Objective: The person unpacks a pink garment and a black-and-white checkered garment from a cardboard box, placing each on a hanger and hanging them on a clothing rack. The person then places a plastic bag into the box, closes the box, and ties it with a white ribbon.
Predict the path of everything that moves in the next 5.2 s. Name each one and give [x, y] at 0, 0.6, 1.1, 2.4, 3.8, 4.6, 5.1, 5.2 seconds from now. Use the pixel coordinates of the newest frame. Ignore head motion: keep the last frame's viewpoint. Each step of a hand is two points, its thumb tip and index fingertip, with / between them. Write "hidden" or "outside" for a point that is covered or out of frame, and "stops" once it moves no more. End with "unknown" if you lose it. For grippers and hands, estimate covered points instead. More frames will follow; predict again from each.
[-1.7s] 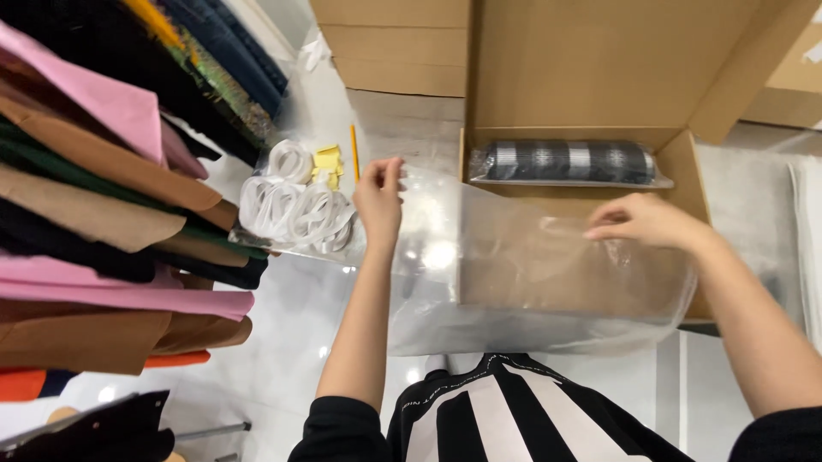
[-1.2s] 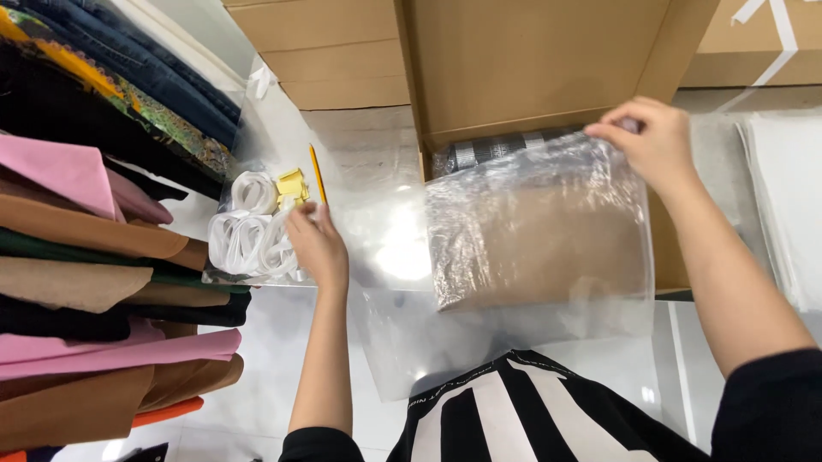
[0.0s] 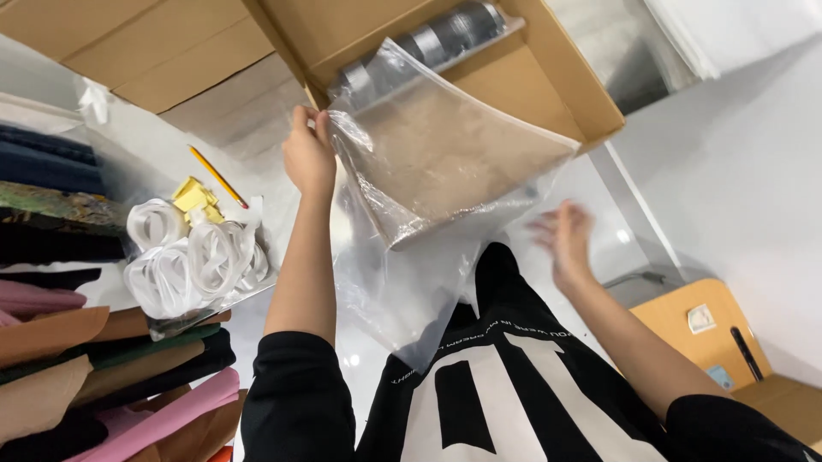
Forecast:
clear plastic bag: [430, 199] [445, 209] [500, 176] outside outside outside outside outside
left hand: [323, 115]/[321, 122] [321, 98]/[324, 104] [340, 102]/[320, 96] outside outside outside outside outside
right hand: [569, 201]/[565, 206] [585, 162]/[572, 164] [656, 91]/[634, 97] outside outside outside outside outside

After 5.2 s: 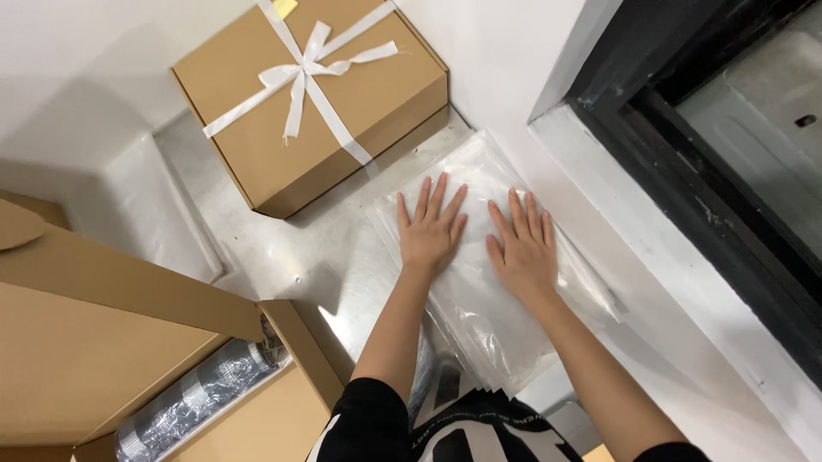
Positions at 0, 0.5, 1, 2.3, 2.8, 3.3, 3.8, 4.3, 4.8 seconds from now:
clear plastic bag: [491, 257] [493, 263] [493, 248] [508, 247] stops
clear plastic bag: [199, 404] [199, 404] [199, 404] [199, 404] [199, 404] [199, 404] [199, 411] outside outside
black-and-white checkered garment: [197, 402] [197, 402] [197, 402] [197, 402] [197, 402] [197, 402] [194, 400] [171, 461] outside
left hand: [466, 216]/[466, 189] [465, 215]/[461, 183] [472, 217]/[473, 186] [433, 269]/[408, 260] [287, 399]/[311, 373] outside outside [200, 438]/[229, 410] outside
right hand: [489, 238]/[489, 204] [463, 191]/[467, 158] [458, 282]/[490, 218] [548, 298]/[584, 317] [492, 301]/[565, 307] [307, 372]/[287, 319] [291, 358]/[297, 327] [265, 415]/[281, 384] outside/[266, 461]

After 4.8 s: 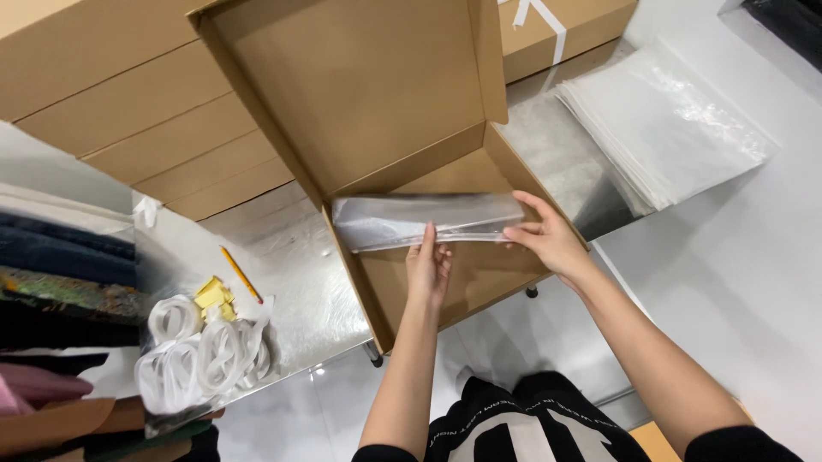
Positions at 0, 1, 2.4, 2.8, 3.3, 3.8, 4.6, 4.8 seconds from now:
clear plastic bag: [430, 221] [485, 371] [463, 366] [436, 351] [465, 377] [464, 394] [449, 437] outside
black-and-white checkered garment: [430, 214] [435, 241] stops
left hand: [433, 222]/[432, 237] [428, 449]/[429, 429] [407, 447]/[411, 457] [340, 432]/[341, 445] [421, 434]/[416, 433] [464, 436]/[463, 430] [426, 405]/[418, 404] [412, 391]/[409, 388]
right hand: [506, 235]/[516, 192] [632, 406]/[633, 381] [415, 442]/outside [530, 422]/[523, 432] [613, 428]/[603, 451] [617, 439]/outside outside/[450, 447] [456, 444]/[454, 444]

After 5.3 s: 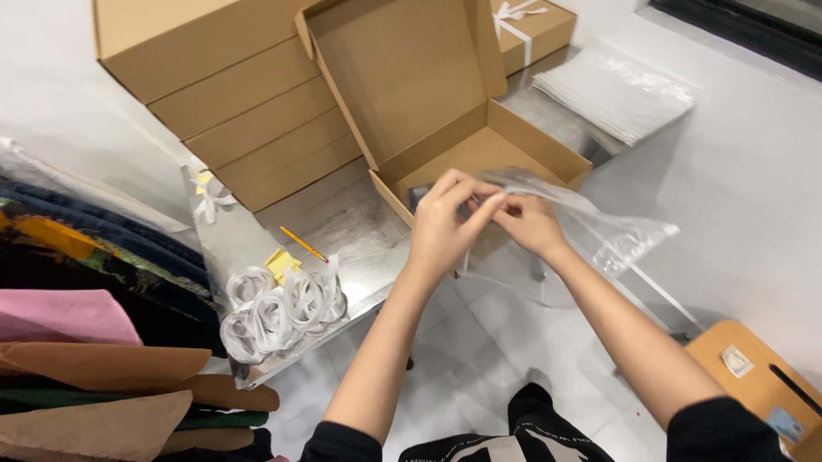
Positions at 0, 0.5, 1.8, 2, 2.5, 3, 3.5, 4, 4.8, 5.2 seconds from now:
clear plastic bag: [559, 231] [520, 257] [530, 154] [530, 149] [453, 152] [442, 149] [451, 178] [465, 169] stops
black-and-white checkered garment: [421, 196] [484, 179] [474, 103] [476, 98] [540, 68] [578, 41] [557, 35] [538, 171] [689, 439] [672, 442]
left hand: [502, 200]/[499, 193] [443, 141]/[445, 148] [436, 142]/[435, 148] [421, 141]/[423, 148] [342, 176]/[345, 184] [350, 191]/[359, 203] [394, 190]/[360, 192] [495, 207]/[453, 196] [574, 393]/[569, 370] [586, 385]/[550, 382]
right hand: [491, 213]/[499, 220] [477, 231]/[452, 181] [451, 113]/[444, 125] [457, 105]/[452, 122] [493, 105]/[488, 104] [561, 83]/[557, 47] [537, 104]/[536, 53] [520, 199]/[487, 184] [579, 354]/[534, 359] [585, 396]/[540, 355]

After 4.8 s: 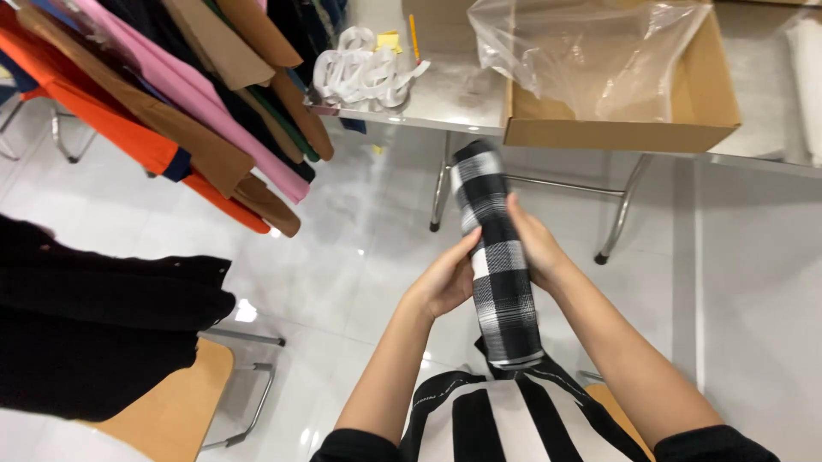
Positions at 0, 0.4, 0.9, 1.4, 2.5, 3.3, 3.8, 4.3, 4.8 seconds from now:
black-and-white checkered garment: [497, 257] [483, 228] [430, 237] [447, 270] [485, 261] [470, 277] [459, 281] [440, 282] [399, 229]
left hand: [481, 228]/[501, 231] [495, 234]/[474, 215] [423, 231]/[403, 199] [423, 268]/[430, 265] [466, 253]/[473, 230] [447, 261]/[458, 244] [432, 263]/[429, 238] [440, 272]/[449, 266] [417, 293]/[388, 236]
right hand: [503, 195]/[483, 202] [478, 220]/[485, 191] [429, 196]/[419, 199] [448, 238]/[441, 243] [504, 211]/[481, 223] [476, 235]/[468, 236] [473, 226]/[446, 239] [458, 233]/[439, 251] [420, 196]/[401, 203]

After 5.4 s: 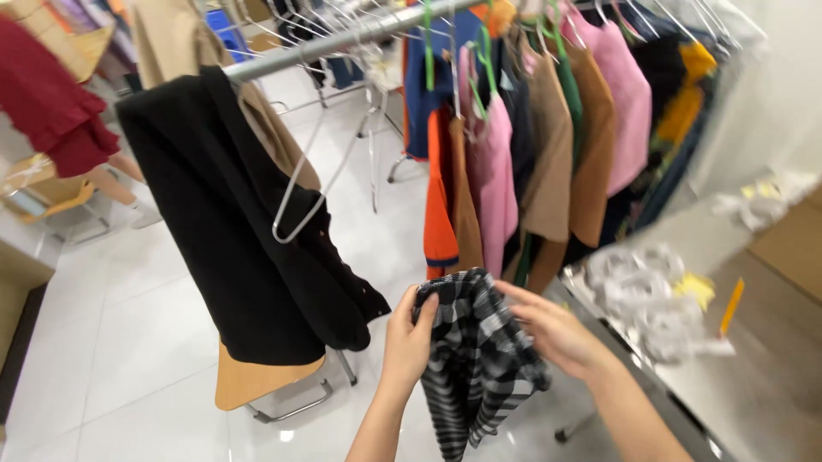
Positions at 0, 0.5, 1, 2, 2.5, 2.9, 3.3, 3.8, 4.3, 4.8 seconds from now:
black-and-white checkered garment: [475, 353] [392, 282] [369, 263] outside outside outside outside outside outside outside
silver wire hanger: [455, 77] [455, 77] [397, 110] outside outside hidden hidden outside outside outside
left hand: [435, 296]/[438, 305] [375, 245]/[379, 252] [371, 232]/[372, 245] outside outside outside outside outside outside outside
right hand: [510, 311]/[491, 283] [366, 178]/[399, 153] [394, 177]/[416, 140] outside unknown

